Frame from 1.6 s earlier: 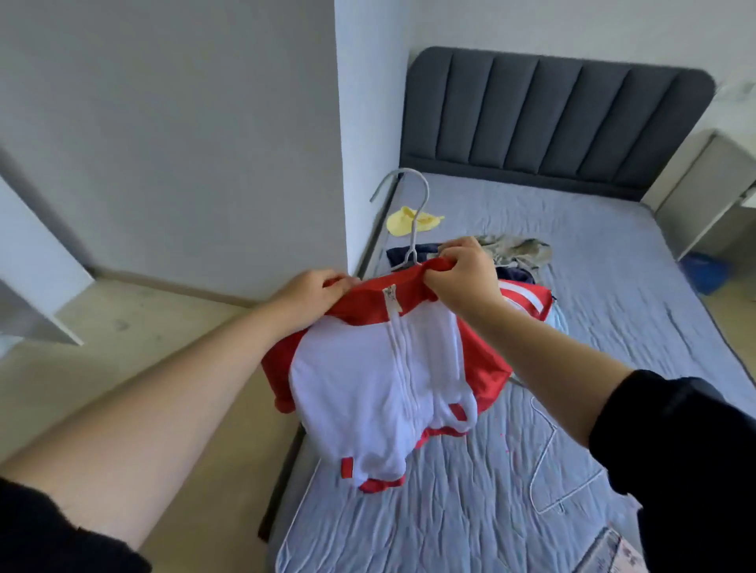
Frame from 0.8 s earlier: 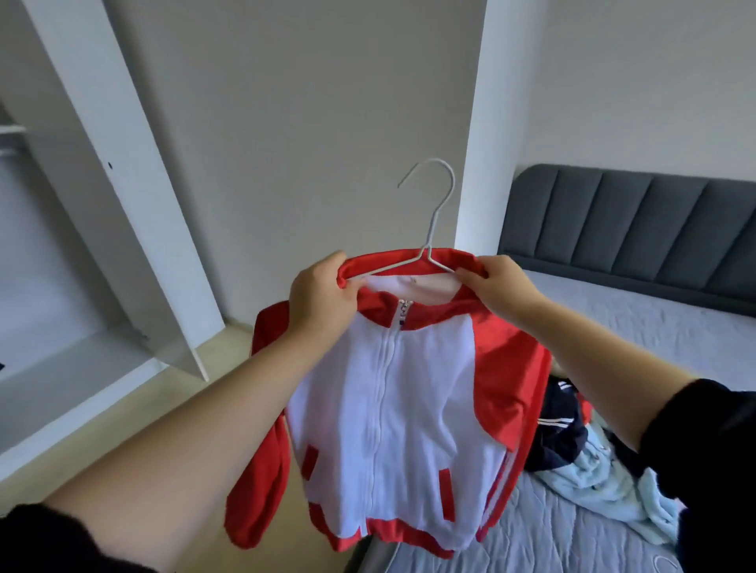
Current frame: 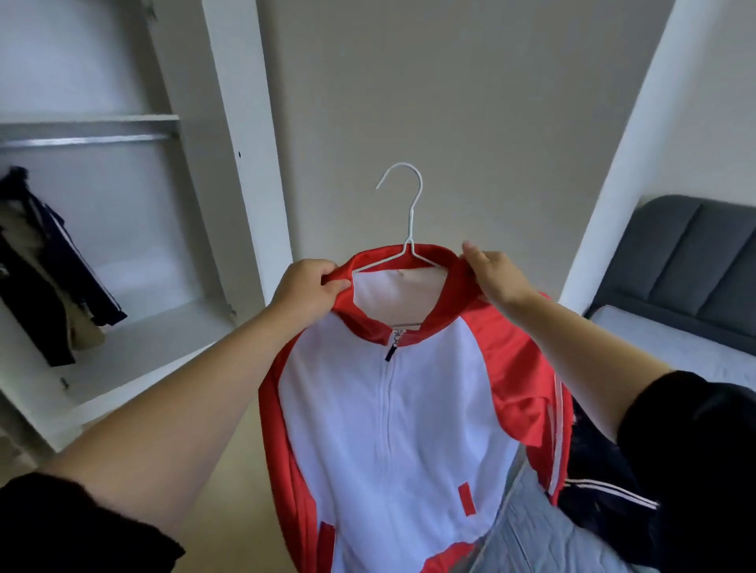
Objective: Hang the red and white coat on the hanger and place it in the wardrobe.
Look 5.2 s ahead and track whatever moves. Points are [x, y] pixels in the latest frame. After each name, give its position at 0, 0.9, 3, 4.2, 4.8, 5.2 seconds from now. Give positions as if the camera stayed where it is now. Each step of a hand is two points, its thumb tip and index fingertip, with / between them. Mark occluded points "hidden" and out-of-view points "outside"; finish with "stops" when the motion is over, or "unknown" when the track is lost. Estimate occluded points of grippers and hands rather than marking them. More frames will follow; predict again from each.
red and white zip jacket: [408, 419] [150, 218] [59, 189] [61, 176] hidden hidden
white wire hanger: [409, 248] [149, 172] [43, 145] [50, 144] hidden hidden
left hand: [343, 280]/[327, 294] [144, 222]/[140, 222] [48, 187]/[53, 192] [139, 180]/[139, 166] [283, 215]/[293, 197] [372, 255]/[388, 237]
right hand: [461, 244]/[463, 275] [213, 211]/[216, 212] [65, 163]/[60, 160] [168, 176]/[172, 172] [303, 215]/[313, 202] [390, 267]/[407, 253]

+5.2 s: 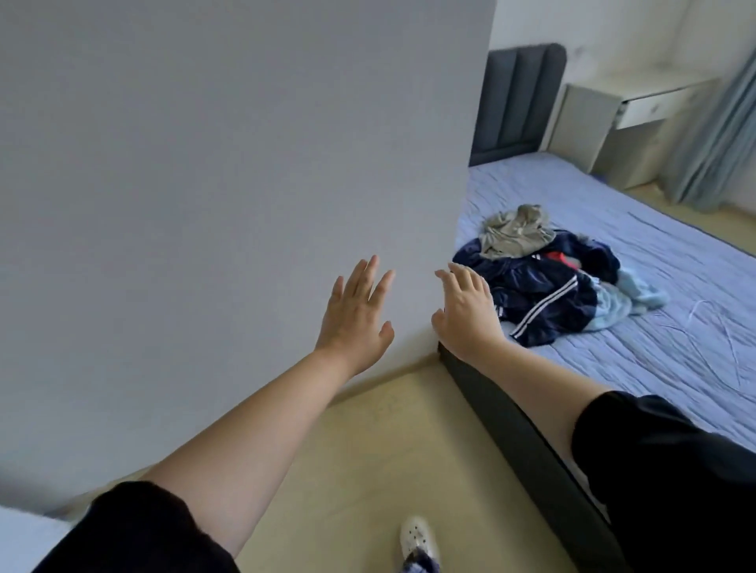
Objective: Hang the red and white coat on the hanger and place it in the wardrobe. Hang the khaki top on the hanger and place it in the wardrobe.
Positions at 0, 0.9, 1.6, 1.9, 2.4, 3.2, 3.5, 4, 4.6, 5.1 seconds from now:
khaki hooded zip top: [516, 232] [516, 232] [516, 232] [516, 232] [526, 245] [647, 327] outside outside [705, 363] [706, 346]
left hand: [387, 315]/[385, 266] [559, 242]/[553, 218] [513, 254]/[509, 246] [522, 256]/[518, 240] [515, 260]/[520, 260] [676, 286]/[684, 292] [749, 309]/outside [746, 361]/outside outside [749, 272]/[755, 274]
right hand: [441, 305]/[440, 265] [598, 242]/[603, 223] [540, 262]/[550, 249] [537, 277]/[549, 265] [542, 286]/[558, 274] [700, 304]/[700, 296] outside outside outside outside

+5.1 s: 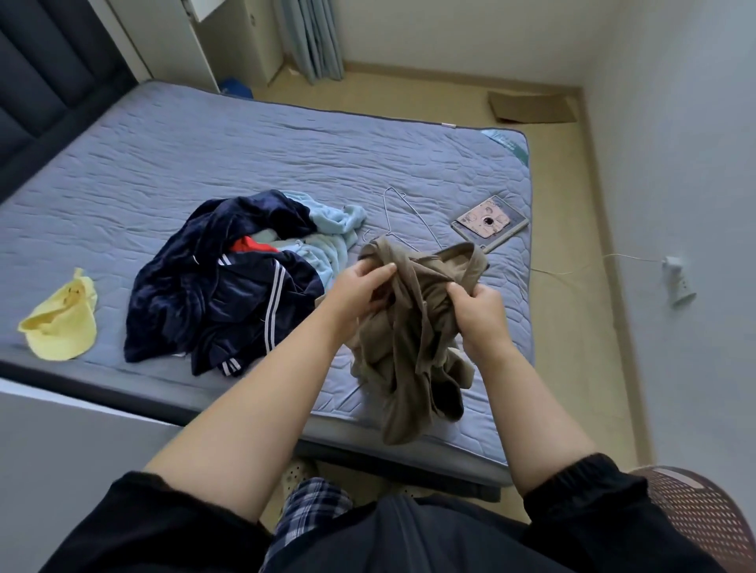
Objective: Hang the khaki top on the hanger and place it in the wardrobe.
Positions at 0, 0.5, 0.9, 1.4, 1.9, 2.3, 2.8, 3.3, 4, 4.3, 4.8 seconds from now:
khaki hooded zip top: [413, 331] [405, 342] [406, 327] [379, 343] [398, 292] [414, 272] [398, 328] [388, 351] [398, 316] [382, 305] [348, 313]
left hand: [394, 266]/[400, 262] [331, 281]/[339, 277] [331, 238]/[338, 243] [378, 229]/[374, 226] [369, 358]/[329, 352] [341, 324]/[333, 311] [316, 271]/[331, 273] [308, 291]/[314, 291] [286, 239]/[296, 210] [254, 234]/[264, 213] [118, 169]/[125, 99]
right hand: [448, 285]/[443, 296] [489, 265]/[483, 272] [502, 287]/[498, 281] [417, 246]/[414, 255] [409, 201]/[400, 191] [461, 128]/[432, 156] [487, 287]/[470, 250] [492, 289]/[487, 283] [485, 239]/[477, 234] [479, 222]/[484, 219] [509, 182]/[491, 177]

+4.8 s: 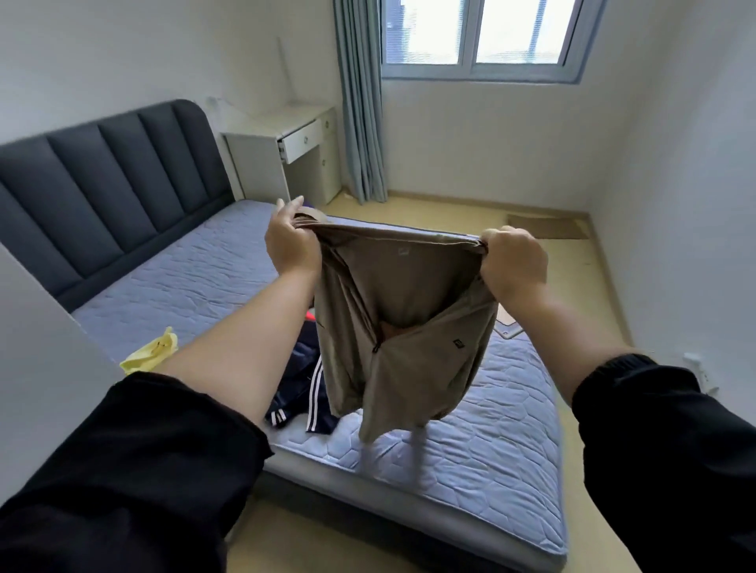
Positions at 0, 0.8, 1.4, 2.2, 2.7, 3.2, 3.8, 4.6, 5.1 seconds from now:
khaki hooded zip top: [402, 331] [385, 566] [435, 414] [427, 338] [424, 363] [424, 398] [435, 418] [428, 413] [422, 414]
left hand: [295, 234]/[304, 204] [295, 392]/[307, 359] [370, 346]/[363, 330] [415, 254]/[405, 242] [402, 386]/[401, 367] [444, 471]/[440, 448] [438, 453]/[443, 439] [346, 438]/[350, 417] [311, 424]/[312, 415]
right hand: [501, 251]/[492, 249] [550, 391]/[528, 364] [508, 333]/[502, 327] [460, 261]/[468, 243] [438, 406]/[447, 396] [488, 472]/[488, 463] [466, 435]/[469, 429] [425, 460]/[421, 453] [404, 460]/[400, 459]

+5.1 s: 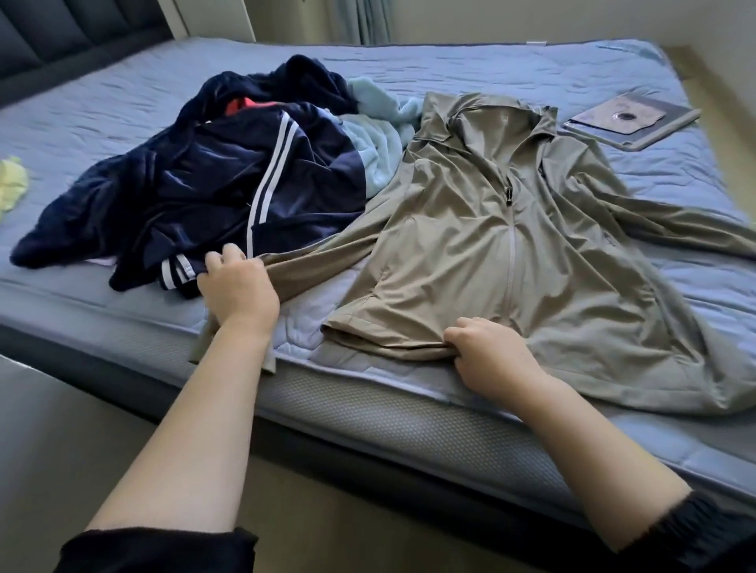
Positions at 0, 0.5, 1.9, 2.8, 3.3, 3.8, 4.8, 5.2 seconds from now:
khaki hooded zip top: [502, 242] [507, 252] [512, 287] [506, 290] [504, 286] [495, 271] [498, 229] [498, 229]
left hand: [247, 281]/[253, 266] [429, 339]/[436, 336] [429, 308]/[418, 280] [444, 306]/[431, 275] [455, 268]/[454, 235] [447, 231]/[439, 205] [440, 233]/[428, 222] [442, 232]/[429, 222]
right hand: [460, 348]/[450, 349] [528, 398]/[494, 345] [584, 342]/[595, 317] [598, 326]/[623, 302] [516, 268]/[534, 236] [518, 247]/[539, 229] [439, 151]/[434, 153] [444, 156]/[437, 155]

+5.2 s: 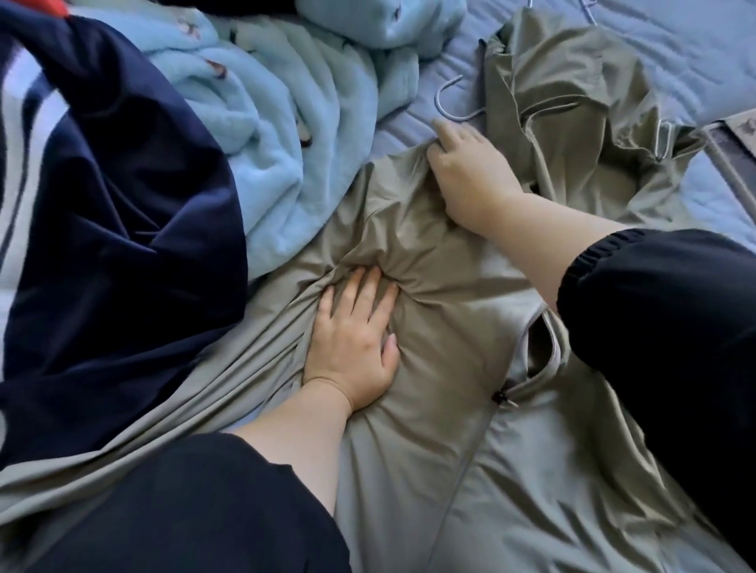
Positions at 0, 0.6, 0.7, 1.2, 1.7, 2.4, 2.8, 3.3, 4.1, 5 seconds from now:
khaki hooded zip top: [478, 366] [471, 369] [472, 369] [459, 384] [440, 417] outside outside outside outside outside
white wire hanger: [455, 109] [437, 140] [456, 133] [442, 127] [359, 391] [210, 450] outside hidden outside outside
left hand: [390, 340]/[383, 290] [388, 335]/[383, 286] [389, 336]/[385, 286] [392, 327]/[394, 274] [349, 339]/[366, 302] [157, 440]/[168, 446] outside unknown
right hand: [450, 164]/[441, 150] [424, 146]/[435, 156] [421, 144]/[431, 168] [395, 162]/[398, 187] [387, 420]/[374, 469] outside/[519, 556] outside unknown

